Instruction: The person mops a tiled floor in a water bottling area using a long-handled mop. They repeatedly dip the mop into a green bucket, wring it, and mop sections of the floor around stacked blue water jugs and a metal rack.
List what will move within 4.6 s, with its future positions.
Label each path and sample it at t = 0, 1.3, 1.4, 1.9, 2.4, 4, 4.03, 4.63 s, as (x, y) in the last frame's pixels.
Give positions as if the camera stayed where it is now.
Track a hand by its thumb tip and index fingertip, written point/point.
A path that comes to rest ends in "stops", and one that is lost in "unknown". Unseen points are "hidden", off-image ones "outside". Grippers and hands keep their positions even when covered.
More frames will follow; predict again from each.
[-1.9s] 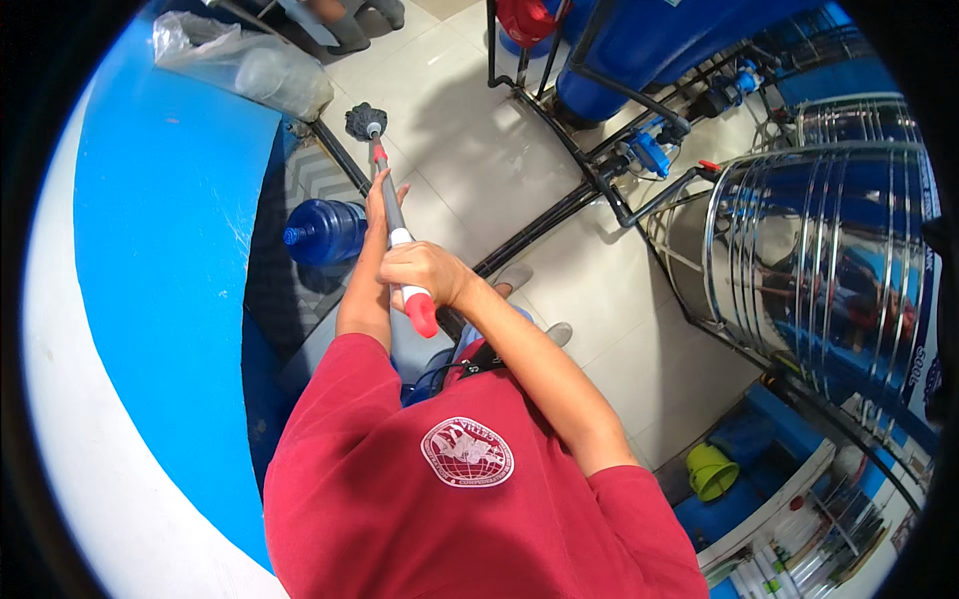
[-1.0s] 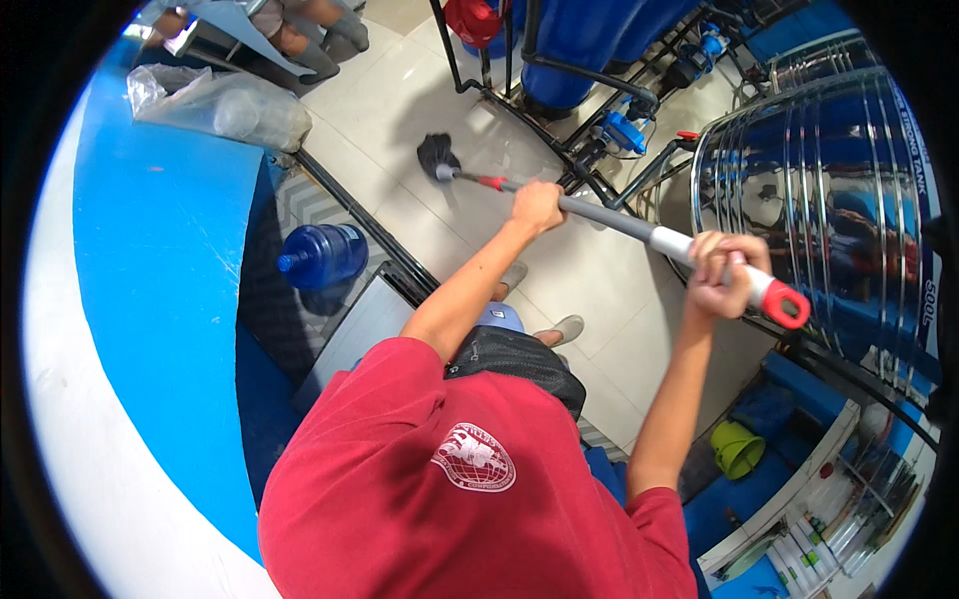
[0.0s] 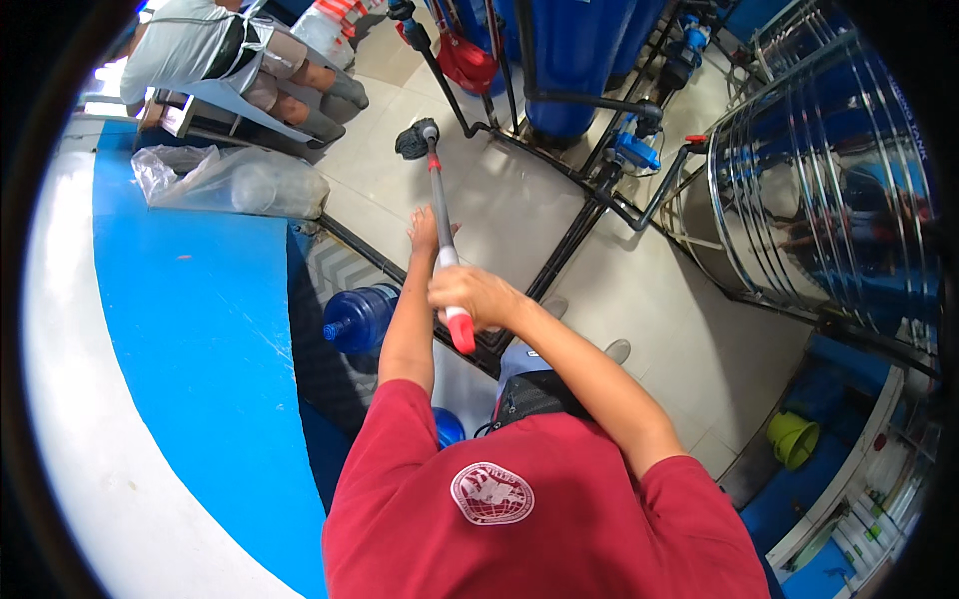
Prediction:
long-handled mop with red and gray handle: (439, 202) (707, 393) (735, 423) (787, 402) (784, 390) (729, 476) (727, 476) (792, 503)
left hand: (457, 229)/(428, 204) (649, 356)/(646, 345) (677, 381)/(675, 371) (739, 376)/(734, 372) (747, 378)/(754, 363) (677, 414)/(674, 415) (673, 417)/(671, 417) (755, 464)/(754, 461)
right hand: (445, 320)/(448, 310) (791, 531)/(793, 529) (815, 562)/(815, 562) (845, 511)/(846, 507) (814, 462)/(814, 462) (782, 551)/(782, 549) (778, 555)/(778, 553) (801, 592)/(808, 588)

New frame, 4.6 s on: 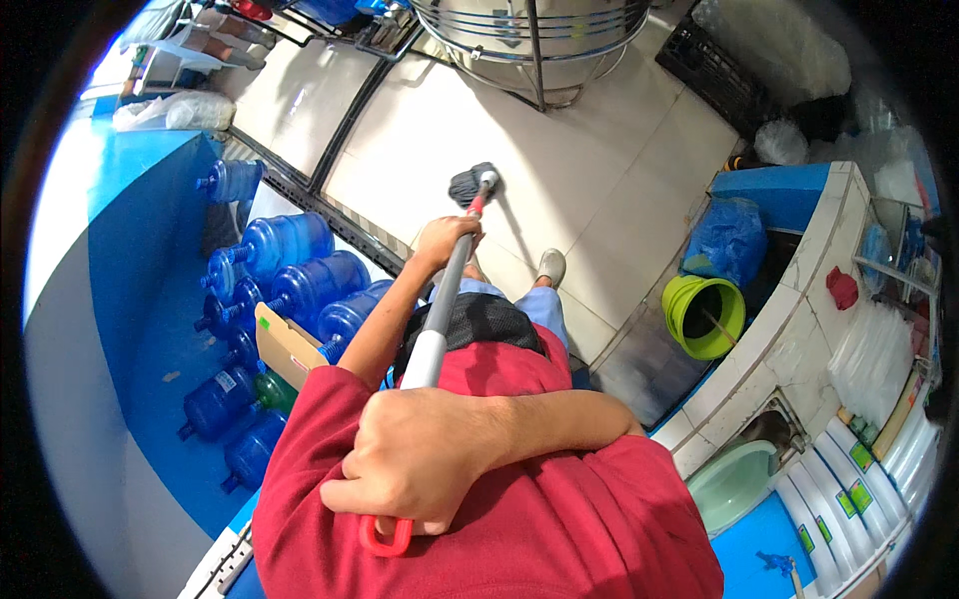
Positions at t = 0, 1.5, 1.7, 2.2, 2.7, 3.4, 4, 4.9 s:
long-handled mop with red and gray handle: (458, 258) (400, 112) (422, 102) (391, 63) (443, 102) (572, 271) (418, 82) (282, 37)
left hand: (478, 241)/(475, 236) (480, 151)/(470, 151) (474, 143)/(484, 138) (433, 92)/(431, 68) (485, 123)/(485, 115) (566, 259)/(560, 251) (450, 147)/(435, 120) (396, 179)/(399, 171)
right hand: (403, 501)/(379, 479) (185, 274)/(212, 257) (329, 133)/(350, 145) (369, 84)/(364, 82) (452, 161)/(443, 148) (610, 417)/(616, 415) (416, 59)/(409, 61) outside

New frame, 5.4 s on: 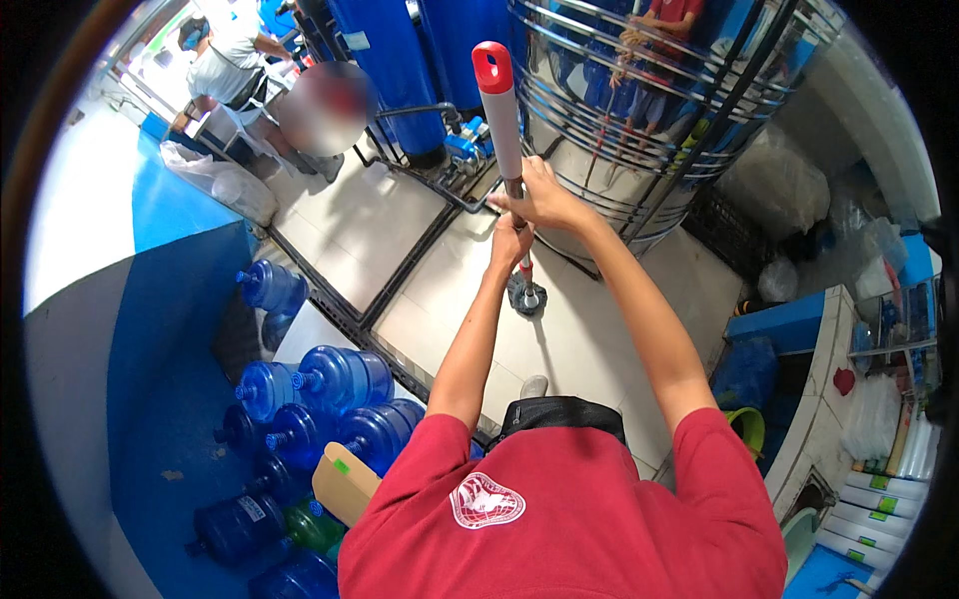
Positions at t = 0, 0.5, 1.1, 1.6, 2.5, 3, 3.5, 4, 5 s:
long-handled mop with red and gray handle: (518, 213) (562, 193) (590, 185) (699, 165) (754, 181) (727, 231) (709, 283) (609, 318) (762, 385)
left hand: (536, 215)/(527, 215) (620, 67)/(593, 104) unknown
right hand: (499, 196)/(512, 169) (540, 290)/(559, 244) (556, 296)/(564, 291) (615, 273)/(618, 292) (860, 327)/(873, 276) (905, 340)/(916, 319) (912, 351)/(924, 339) (622, 338)/(629, 324) (785, 412)/(784, 394)

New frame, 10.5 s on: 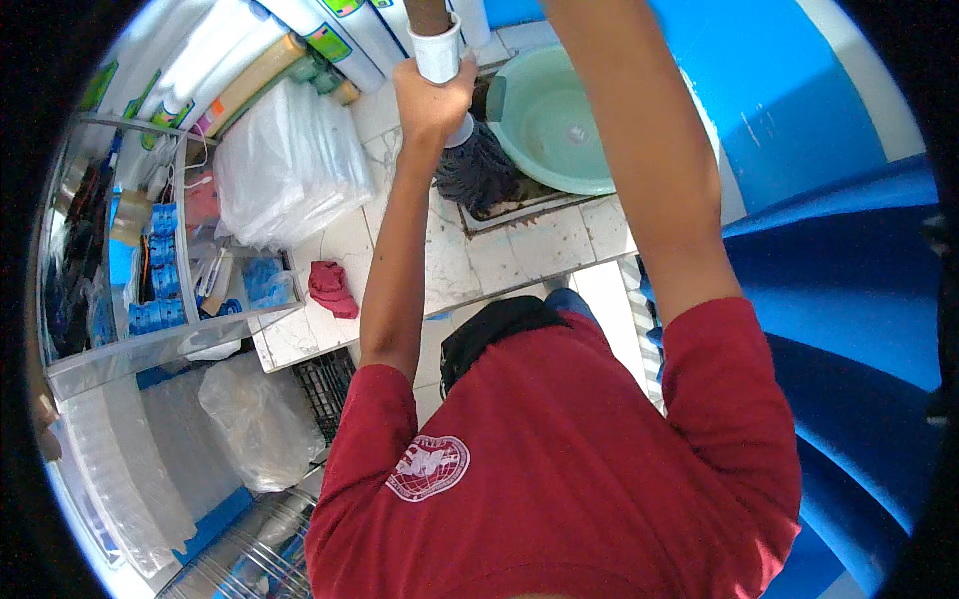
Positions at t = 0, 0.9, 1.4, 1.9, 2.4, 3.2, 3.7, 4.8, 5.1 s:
long-handled mop with red and gray handle: (430, 27) (548, 5) (576, 47) outside (298, 5) (442, 252) (333, 108) (408, 43) (412, 77)
left hand: (469, 60)/(461, 74) (576, 47)/(562, 59) (587, 87)/(577, 91) (548, 39)/(528, 50) (450, 75)/(429, 78) (454, 125)/(440, 126) (463, 144)/(448, 151) (477, 89)/(463, 85) (476, 111)/(461, 103)

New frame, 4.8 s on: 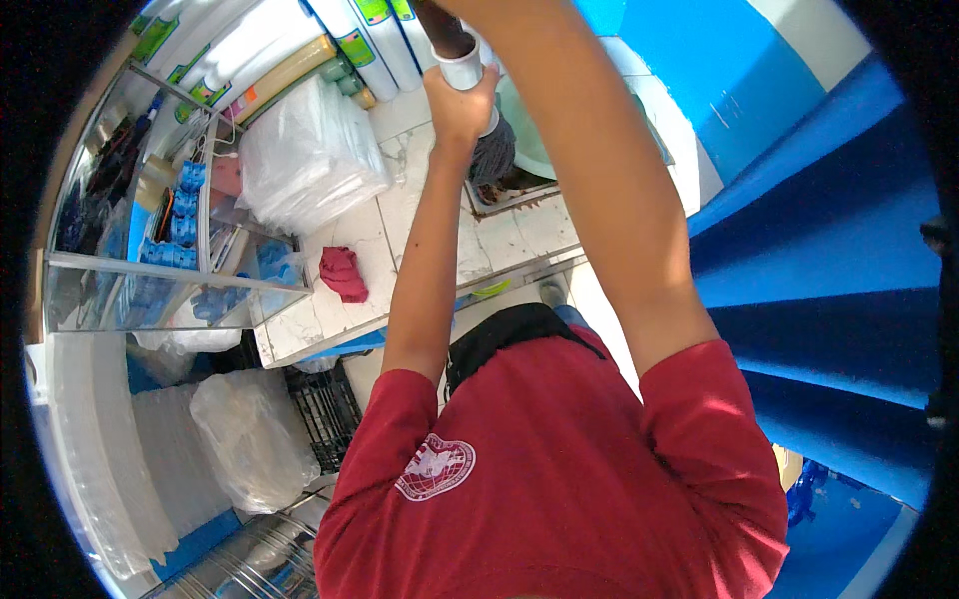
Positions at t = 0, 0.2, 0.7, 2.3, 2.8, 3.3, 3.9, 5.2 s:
long-handled mop with red and gray handle: (442, 30) (440, 61) (435, 61) (430, 43) (433, 46) (441, 46) outside (493, 406)
left hand: (494, 67)/(482, 66) (490, 89)/(478, 86) (495, 113)/(481, 117) (486, 115)/(469, 124) (483, 105)/(474, 120) (483, 107)/(474, 120) (513, 141)/(501, 141) (542, 440)/(533, 437)

